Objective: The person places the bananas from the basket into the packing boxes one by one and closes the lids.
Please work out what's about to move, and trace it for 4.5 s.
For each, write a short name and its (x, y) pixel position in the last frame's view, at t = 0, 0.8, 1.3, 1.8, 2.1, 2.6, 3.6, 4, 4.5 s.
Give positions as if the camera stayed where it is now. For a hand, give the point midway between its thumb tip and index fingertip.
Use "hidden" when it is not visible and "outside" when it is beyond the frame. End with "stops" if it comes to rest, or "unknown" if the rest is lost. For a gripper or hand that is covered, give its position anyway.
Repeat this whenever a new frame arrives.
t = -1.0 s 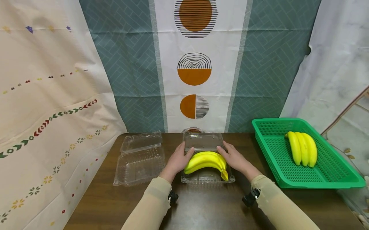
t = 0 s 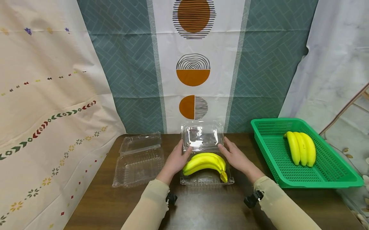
clear plastic clamshell box: (205, 158) (205, 157) (205, 157) (205, 157) (206, 158) (206, 159) (206, 162) (206, 165) (205, 166)
right hand: (221, 141) (224, 138) (225, 137) (226, 137) (226, 138) (228, 140) (229, 148) (229, 153) (229, 159)

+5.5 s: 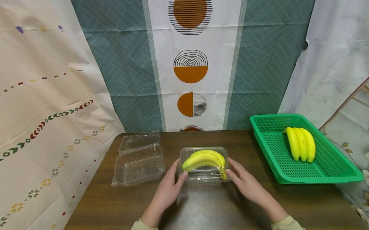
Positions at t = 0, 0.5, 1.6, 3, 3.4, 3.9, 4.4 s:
left hand: (181, 166) (180, 167) (180, 175) (179, 181) (179, 181) (179, 181) (178, 173)
right hand: (225, 164) (224, 165) (226, 173) (229, 181) stops

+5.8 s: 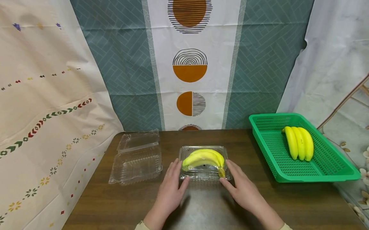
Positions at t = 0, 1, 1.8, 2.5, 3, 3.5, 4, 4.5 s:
clear plastic clamshell box: (204, 164) (204, 163) (204, 163) (207, 162) (210, 160) (214, 156) (218, 152) (221, 148)
yellow banana bunch: (204, 158) (204, 157) (204, 157) (207, 156) (210, 154) (214, 150) (217, 147) (221, 143)
right hand: (222, 169) (212, 177) (207, 181) (206, 181) (209, 177) (214, 171) (217, 166) (220, 162)

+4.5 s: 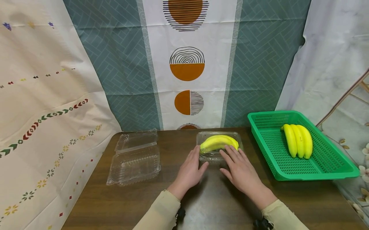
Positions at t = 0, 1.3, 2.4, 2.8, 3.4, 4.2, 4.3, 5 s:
clear plastic clamshell box: (220, 147) (226, 135) (228, 131) hidden hidden (229, 130) stops
yellow banana bunch: (219, 142) (225, 131) (227, 127) hidden hidden (228, 126) stops
left hand: (202, 154) (209, 142) unknown
right hand: (219, 161) (226, 147) (228, 141) unknown

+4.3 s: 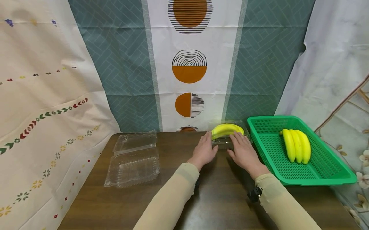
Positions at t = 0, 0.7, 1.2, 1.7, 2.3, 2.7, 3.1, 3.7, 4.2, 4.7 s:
left hand: (212, 139) (207, 140) (200, 143) (195, 145) (181, 150) (172, 152) (159, 156) (144, 160) (133, 163) (124, 166)
right hand: (228, 143) (227, 144) (220, 149) (211, 154) (202, 157) (197, 158) (191, 161) (182, 164) (173, 170) (164, 175)

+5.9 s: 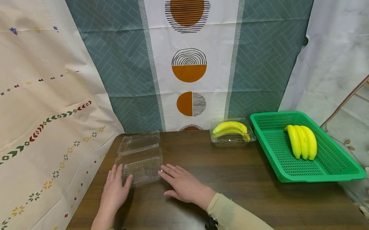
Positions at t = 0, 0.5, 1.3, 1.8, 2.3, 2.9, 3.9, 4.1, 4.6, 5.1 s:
clear plastic clamshell box: (139, 159) (140, 159) (146, 159) (153, 158) (160, 157) (169, 156) (182, 154) (184, 154) (187, 154) (189, 155)
left hand: (125, 171) (127, 171) (133, 170) (139, 170) (147, 170) (156, 169) (169, 167) (171, 166) (174, 167) (174, 167)

